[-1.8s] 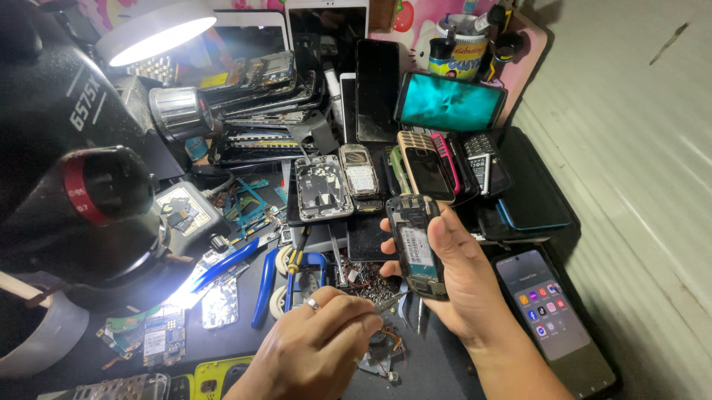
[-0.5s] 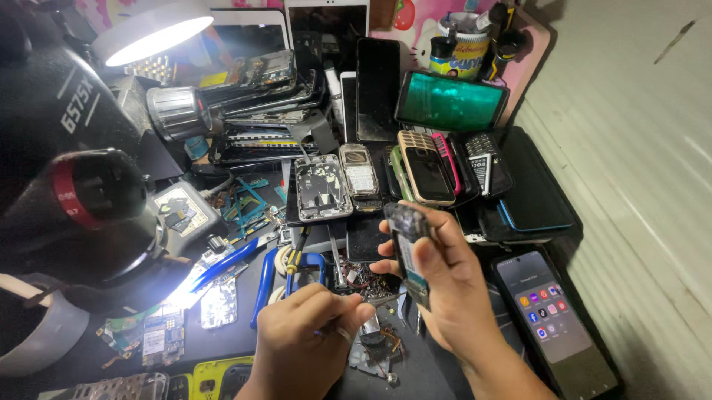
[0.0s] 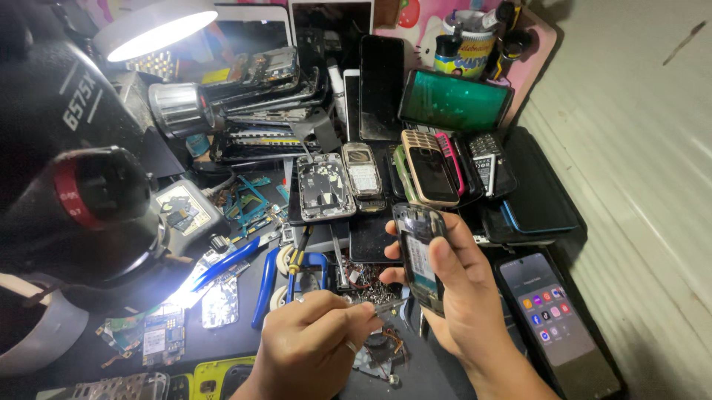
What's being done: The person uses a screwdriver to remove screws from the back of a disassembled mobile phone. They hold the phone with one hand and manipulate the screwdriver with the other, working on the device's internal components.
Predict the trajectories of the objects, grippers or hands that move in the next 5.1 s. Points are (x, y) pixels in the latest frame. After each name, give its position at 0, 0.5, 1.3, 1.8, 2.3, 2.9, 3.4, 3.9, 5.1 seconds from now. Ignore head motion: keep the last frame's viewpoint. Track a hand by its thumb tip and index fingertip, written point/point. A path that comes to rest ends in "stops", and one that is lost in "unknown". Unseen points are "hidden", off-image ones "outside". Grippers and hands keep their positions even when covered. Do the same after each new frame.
black phone with back cover removed: (422, 258) (409, 263) (416, 262) (407, 261) (436, 266) (449, 284) (448, 284) (454, 280) (439, 280)
silver precision screwdriver: (375, 311) (351, 310) (369, 311) (363, 306) (381, 319) (399, 343) (393, 336) (397, 332) (378, 336)
left hand: (372, 319)/(365, 311) (367, 308)/(358, 306) (359, 317)/(358, 319) (363, 305)/(354, 307) (371, 331)/(370, 321) (400, 350)/(385, 357) (381, 340)/(381, 339) (391, 359)/(389, 338) (388, 350)/(384, 330)
right hand: (442, 240)/(416, 220) (422, 279)/(404, 226) (433, 259)/(411, 220) (419, 271)/(403, 227) (458, 238)/(415, 200) (447, 245)/(423, 240) (450, 241)/(426, 234) (448, 232)/(429, 226) (431, 238)/(419, 232)

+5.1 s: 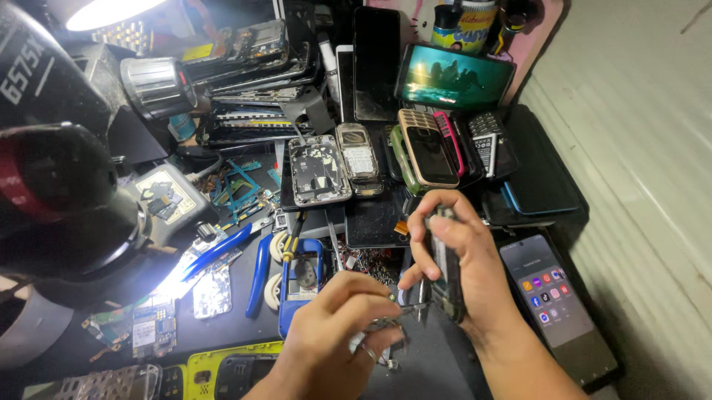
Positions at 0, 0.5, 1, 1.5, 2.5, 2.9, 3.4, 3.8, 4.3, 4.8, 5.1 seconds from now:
black phone with back cover removed: (445, 264) (452, 269) (456, 264) (452, 270) (459, 270) (454, 280) (448, 265) (446, 274) (452, 270) (463, 287) (447, 282)
silver precision screwdriver: (379, 323) (394, 319) (378, 320) (390, 322) (396, 320) (389, 320) (390, 315) (387, 319) (391, 319) (359, 310) (369, 313)
left hand: (390, 338)/(386, 318) (378, 333)/(387, 328) (396, 331)/(387, 315) (380, 332)/(385, 334) (372, 342)/(391, 326) (389, 331)/(372, 325) (379, 333)/(384, 330) (386, 323)/(369, 320) (376, 336)/(381, 335) (381, 312)/(364, 309) (387, 329)/(371, 304)
right hand: (437, 220)/(423, 213) (456, 225)/(433, 211) (467, 214)/(442, 205) (465, 225)/(438, 210) (466, 222)/(440, 208) (459, 244)/(435, 222) (460, 215)/(433, 206) (459, 231)/(432, 214) (463, 225)/(437, 210) (460, 304)/(445, 256) (450, 249)/(429, 224)

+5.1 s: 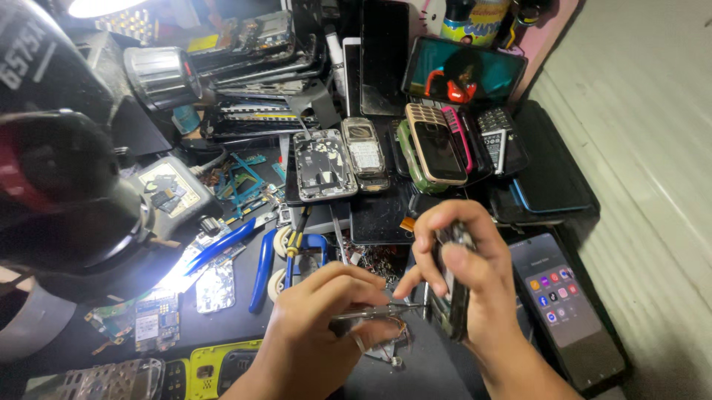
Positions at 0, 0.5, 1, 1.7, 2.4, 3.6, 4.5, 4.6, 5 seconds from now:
black phone with back cover removed: (452, 282) (468, 284) (459, 284) (465, 255) (467, 251) (476, 249) (465, 261) (466, 263) (466, 272)
silver precision screwdriver: (373, 313) (392, 323) (374, 313) (396, 311) (401, 308) (382, 307) (422, 367) (422, 367) (413, 371)
left hand: (391, 330)/(375, 304) (379, 332)/(373, 333) (388, 317)/(376, 303) (403, 327)/(392, 308) (410, 324)/(398, 302) (390, 301)/(375, 293) (421, 320)/(404, 325) (421, 317)/(403, 325) (422, 318)/(399, 327)
right hand: (455, 249)/(433, 224) (484, 248)/(458, 219) (462, 252)/(443, 213) (486, 209)/(435, 166) (489, 202)/(437, 159) (499, 198)/(445, 155) (502, 214)/(453, 157) (504, 214)/(454, 157) (508, 227)/(446, 164)

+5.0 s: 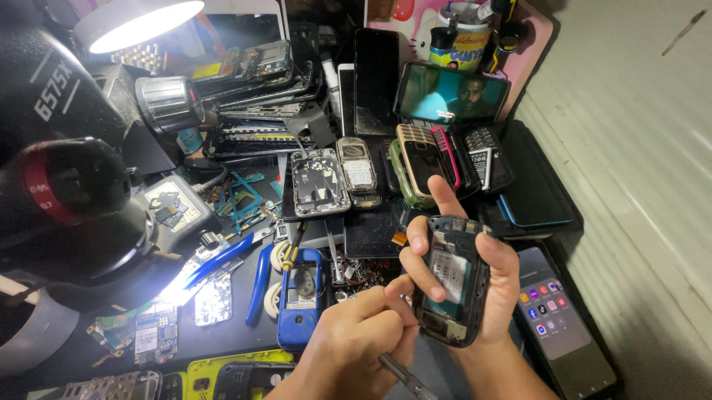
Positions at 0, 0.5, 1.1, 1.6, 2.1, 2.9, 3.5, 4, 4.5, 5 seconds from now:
black phone with back cover removed: (453, 281) (471, 265) (441, 259) (440, 267) (430, 270) (430, 271) (429, 274) (425, 280) (436, 275) (435, 272)
silver precision screwdriver: (405, 377) (412, 341) (392, 320) (385, 330) (404, 321) (408, 336) (409, 339) (405, 347) (402, 345) (403, 338)
left hand: (413, 327)/(391, 335) (392, 293)/(366, 308) (393, 336)/(333, 304) (379, 348)/(347, 319) (386, 336)/(387, 312) (391, 347)/(402, 332) (398, 351)/(395, 337) (400, 360)/(385, 357) (402, 359)/(396, 329) (384, 367)/(385, 345)
right hand: (489, 238)/(433, 181) (526, 232)/(483, 176) (464, 213)/(412, 186) (450, 218)/(397, 197) (435, 223)/(386, 201) (433, 222)/(385, 200) (426, 228)/(384, 204) (419, 233)/(380, 213) (428, 233)/(399, 203) (428, 231)/(402, 202)

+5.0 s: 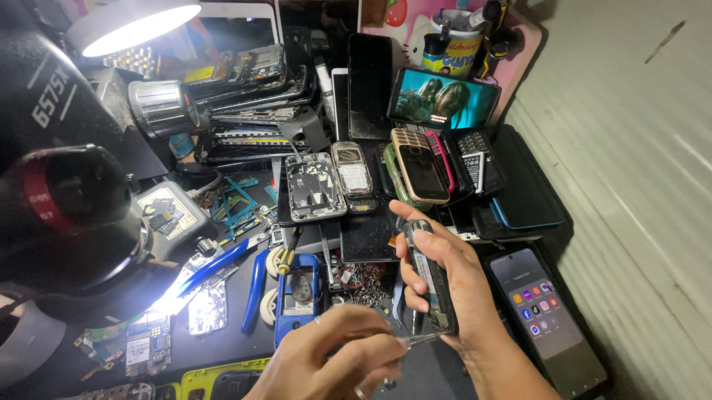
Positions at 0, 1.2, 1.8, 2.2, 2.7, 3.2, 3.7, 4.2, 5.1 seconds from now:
silver precision screwdriver: (400, 343) (391, 340) (393, 339) (386, 339) (382, 338) (392, 334) (392, 334) (397, 342) (388, 338)
left hand: (382, 373)/(382, 351) (377, 349)/(372, 339) (395, 347)/(374, 333) (388, 357)/(374, 332) (380, 338)/(363, 329) (389, 341)/(377, 327) (391, 341)/(377, 327) (388, 366)/(385, 339) (396, 362)/(381, 329)
right hand: (423, 236)/(396, 207) (427, 231)/(401, 202) (427, 229)/(400, 200) (432, 227)/(402, 200) stops

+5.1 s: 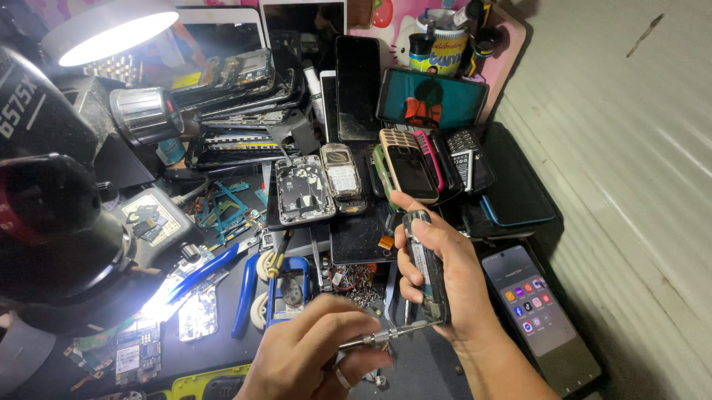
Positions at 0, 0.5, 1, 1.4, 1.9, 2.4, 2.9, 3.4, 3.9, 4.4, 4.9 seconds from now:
black phone with back cover removed: (427, 268) (426, 268) (400, 282) (400, 284) (399, 286) (393, 290) (397, 290) (422, 263) (403, 262) (398, 271) (399, 270)
silver precision screwdriver: (376, 338) (374, 335) (411, 383) (379, 396) hidden hidden hidden (374, 374) (341, 371) (320, 314) (312, 299)
left hand: (384, 362)/(369, 329) (368, 338)/(360, 325) (406, 353)/(378, 356) (405, 344)/(386, 355) (396, 374)/(383, 369) (393, 384)/(379, 378) (398, 378)/(385, 376) (358, 320)/(360, 316) (364, 308)/(320, 318) (333, 339)/(275, 307) (326, 321)/(275, 292)
right hand: (421, 225)/(395, 198) (422, 225)/(394, 199) (387, 242)/(375, 206) (388, 243)/(374, 210) (387, 244)/(369, 214) (378, 252)/(358, 221) (386, 251)/(362, 219) (435, 213)/(399, 187) (441, 204)/(383, 194) (427, 212)/(369, 209) (425, 212)/(370, 211)

